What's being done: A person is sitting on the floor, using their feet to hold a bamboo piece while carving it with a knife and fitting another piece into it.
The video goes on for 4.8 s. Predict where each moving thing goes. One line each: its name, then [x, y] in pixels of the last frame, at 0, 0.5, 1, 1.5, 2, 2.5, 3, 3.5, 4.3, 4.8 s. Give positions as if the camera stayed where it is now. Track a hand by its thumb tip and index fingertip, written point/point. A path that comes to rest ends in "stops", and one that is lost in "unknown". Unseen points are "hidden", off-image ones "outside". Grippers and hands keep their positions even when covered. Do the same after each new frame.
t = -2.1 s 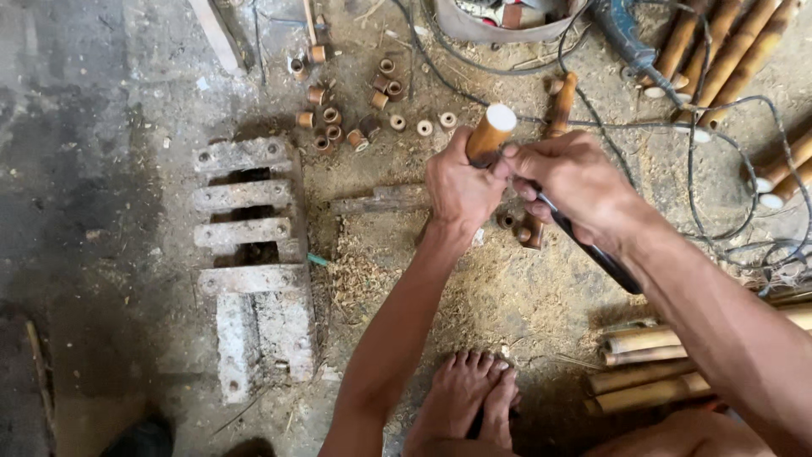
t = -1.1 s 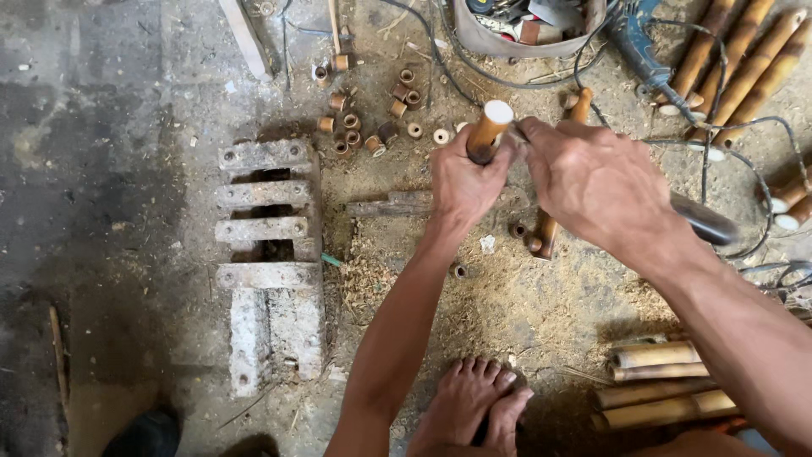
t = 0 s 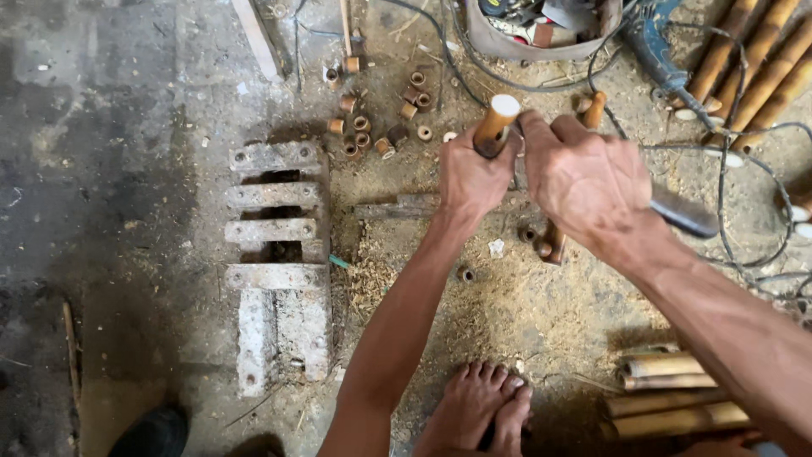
long bamboo tube with side hole: [488, 140] [489, 145] [480, 141] [487, 139] [479, 142] [480, 141] [461, 146] [463, 143] [456, 144] [457, 149]
carving knife with dark wooden handle: [622, 188] [623, 190] [638, 171] [556, 178] [544, 178] [545, 170] [587, 188] [533, 172] [574, 190] [606, 184]
left hand: [514, 145]/[506, 149] [513, 146]/[504, 150] [505, 149]/[498, 151] [509, 154]/[505, 150] [504, 149]/[497, 147] [508, 147]/[498, 157] [490, 149]/[484, 152] [503, 152]/[491, 149] [485, 147]/[479, 157] [489, 149]/[483, 156]
right hand: [539, 142]/[530, 122] [536, 147]/[527, 144] [542, 145]/[528, 117] [517, 172]/[513, 190] [523, 168]/[509, 168] [530, 155]/[513, 135] [501, 156]/[492, 130] [506, 168]/[504, 160] [502, 159]/[489, 142] [511, 154]/[494, 136]

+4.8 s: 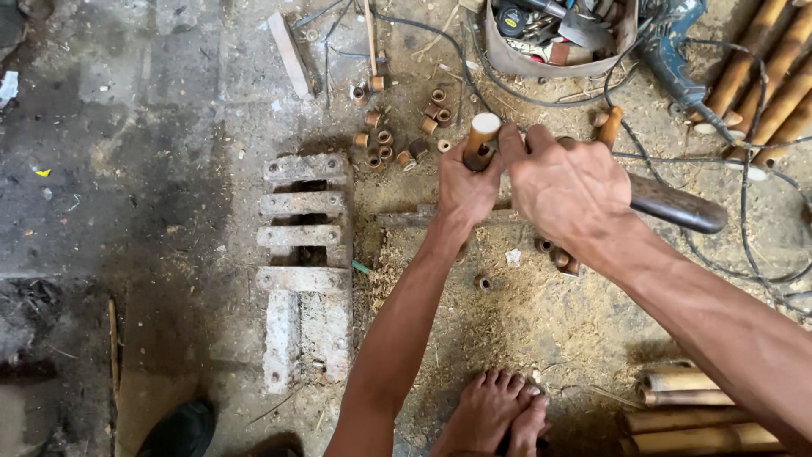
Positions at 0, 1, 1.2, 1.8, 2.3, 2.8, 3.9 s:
long bamboo tube with side hole: [476, 160] [470, 163] [468, 161] [466, 165] [469, 163] [461, 182] [447, 259]
carving knife with dark wooden handle: [615, 190] [611, 197] [579, 206] [573, 191] [630, 161] [561, 258] [553, 331]
short bamboo socket piece: [483, 282] [483, 282] [483, 282] [483, 282] [483, 282] [483, 282] [499, 271]
left hand: [506, 160]/[500, 166] [505, 155]/[497, 165] [496, 161]/[491, 168] [496, 157]/[488, 171] [503, 160]/[495, 167] [499, 147]/[487, 168] [466, 205]/[469, 209]
right hand: [526, 164]/[510, 147] [522, 170]/[508, 149] [507, 169]/[498, 147] [511, 158]/[497, 146] [526, 148]/[518, 148] [549, 247]/[539, 222] [482, 278]/[483, 261]

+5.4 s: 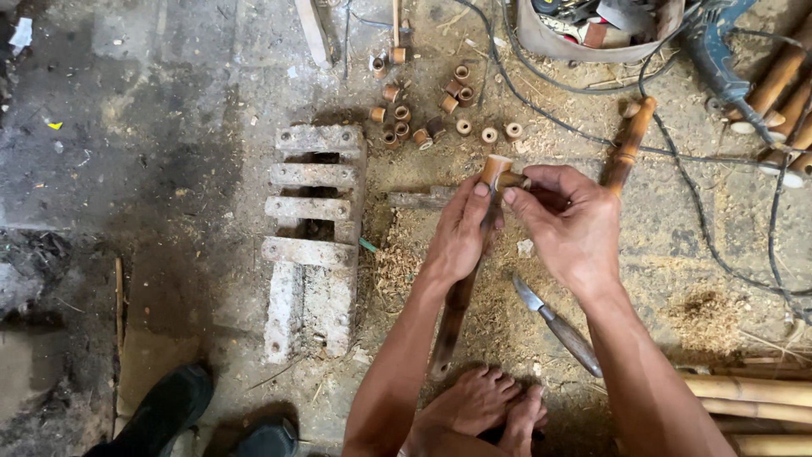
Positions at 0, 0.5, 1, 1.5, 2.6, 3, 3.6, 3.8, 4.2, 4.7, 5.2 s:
long bamboo tube with side hole: [468, 260] [472, 262] [472, 264] [470, 271] [487, 261] [487, 263] [476, 265] [478, 266] [482, 261] [476, 166] [485, 157]
short bamboo socket piece: [513, 182] [519, 182] [517, 191] [515, 199] [507, 217] [509, 213] [499, 211] [503, 210] [506, 208] [576, 172] [557, 183]
left hand: [481, 186]/[501, 181] [469, 185]/[500, 201] [482, 192]/[505, 186] [494, 211]/[503, 198] [487, 223]/[509, 209] [497, 230]/[512, 206] [505, 228]/[506, 202] [498, 228]/[510, 205] [509, 231]/[516, 200] [445, 114]/[497, 127] [477, 106]/[511, 125]
right hand: [513, 196]/[525, 172] [525, 191]/[528, 166] [519, 208]/[527, 178] [521, 212]/[523, 187] [503, 239]/[521, 211] [509, 233]/[524, 206] [503, 232]/[519, 203] [504, 229]/[518, 201] [508, 229]/[522, 201] [575, 188]/[598, 168] [555, 197]/[575, 181]

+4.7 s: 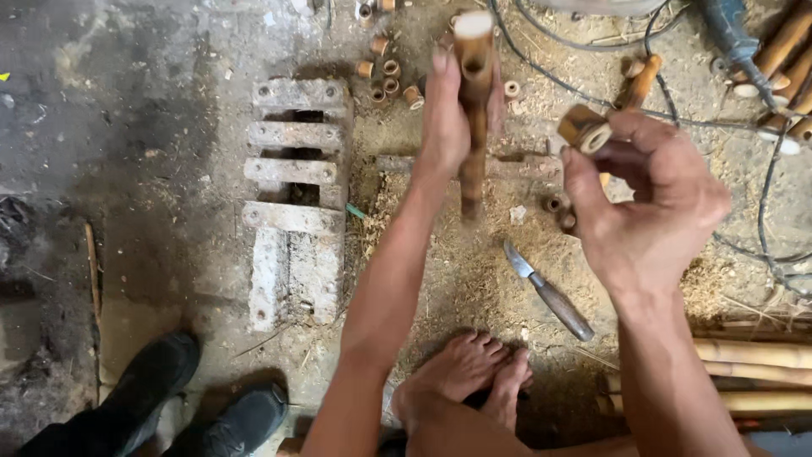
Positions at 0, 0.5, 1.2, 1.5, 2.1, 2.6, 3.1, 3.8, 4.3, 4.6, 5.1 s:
long bamboo tube with side hole: [473, 124] [483, 115] [495, 122] [503, 150] [494, 214] [493, 224] [490, 239] [474, 227] [467, 200] [476, 177] [487, 169]
carving knife with dark wooden handle: [548, 292] [548, 292] [548, 292] [548, 292] [548, 292] [548, 292] [548, 292] [546, 290] [546, 289] [552, 236] [553, 217]
short bamboo socket piece: [584, 129] [559, 142] [534, 79] [550, 85] [563, 111] [552, 123] [555, 139] [510, 234] stops
left hand: [441, 63]/[498, 81] [477, 56]/[512, 80] [494, 71]/[545, 72] [502, 83]/[549, 81] [527, 148]/[530, 124] [523, 156]/[532, 137] [506, 161]/[520, 150] [476, 148]/[488, 140] [460, 126]/[484, 118] [476, 123]/[499, 116] [521, 159]/[516, 123]
right hand: [580, 149]/[607, 125] [557, 159]/[579, 141] [526, 108]/[551, 82] [543, 106]/[565, 85] [561, 128]/[584, 107] [547, 148]/[572, 123] [541, 170]/[567, 140] [491, 236]/[501, 222] [543, 293]/[543, 282] [537, 243]/[552, 197] [548, 225]/[557, 156]

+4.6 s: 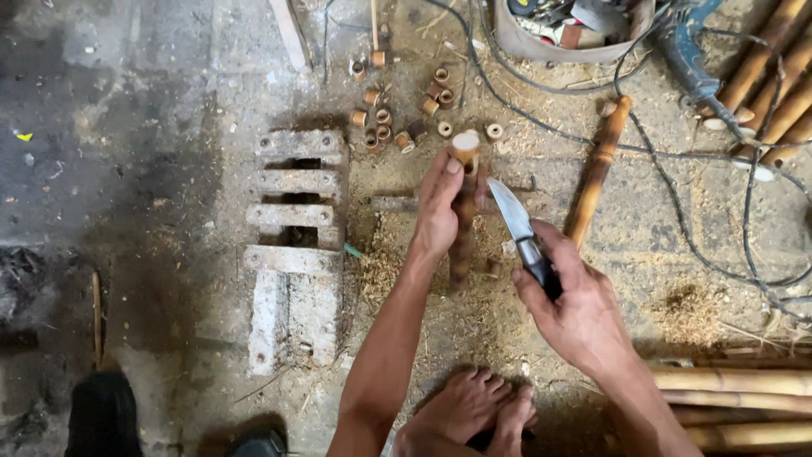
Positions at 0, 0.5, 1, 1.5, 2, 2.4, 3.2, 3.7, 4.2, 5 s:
long bamboo tube with side hole: [462, 213] [472, 206] [475, 199] [465, 207] [468, 208] [475, 205] [476, 203] [475, 204] [475, 208] [464, 210]
carving knife with dark wooden handle: [539, 267] [538, 248] [551, 253] [550, 254] [547, 253] [562, 248] [583, 252] [575, 243] [584, 273] [538, 232]
left hand: [459, 164]/[480, 157] [501, 197]/[497, 162] [511, 194]/[490, 187] [493, 206]/[490, 183] [499, 212]/[493, 184] [512, 204]/[500, 178] [513, 202]/[505, 181] [515, 196]/[504, 181] [511, 202]/[501, 183] [504, 186]/[500, 166]
right hand: [525, 274]/[536, 229] [533, 256]/[535, 192] [534, 247]/[540, 204] [537, 252]/[531, 198] [550, 266]/[539, 196] [558, 262]/[553, 187] [550, 241]/[541, 202] [548, 240]/[543, 197] [550, 239]/[549, 254] [522, 227]/[532, 175]

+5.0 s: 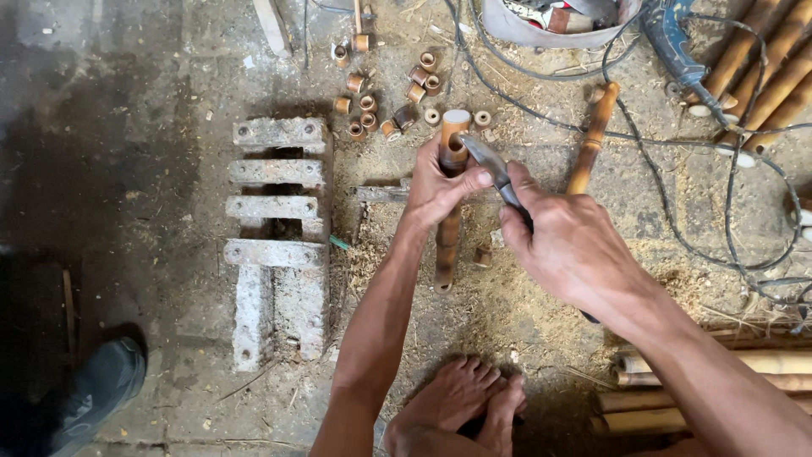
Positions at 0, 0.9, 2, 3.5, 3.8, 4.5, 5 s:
long bamboo tube with side hole: [450, 201] [462, 193] [468, 205] [457, 216] [461, 237] [462, 234] [454, 209]
carving knife with dark wooden handle: [525, 222] [583, 261] [567, 248] [566, 229] [567, 237] [544, 221] [531, 226]
left hand: [492, 175]/[487, 155] [508, 208]/[488, 165] [513, 206]/[488, 188] [503, 186]/[489, 167] [499, 188]/[481, 171] [509, 192]/[501, 169] [493, 183]/[473, 177]
right hand: [509, 217]/[520, 164] [550, 242]/[533, 209] [545, 249]/[542, 189] [547, 227]/[554, 161] [542, 233]/[553, 175] [533, 239]/[525, 171] [530, 234]/[530, 171]

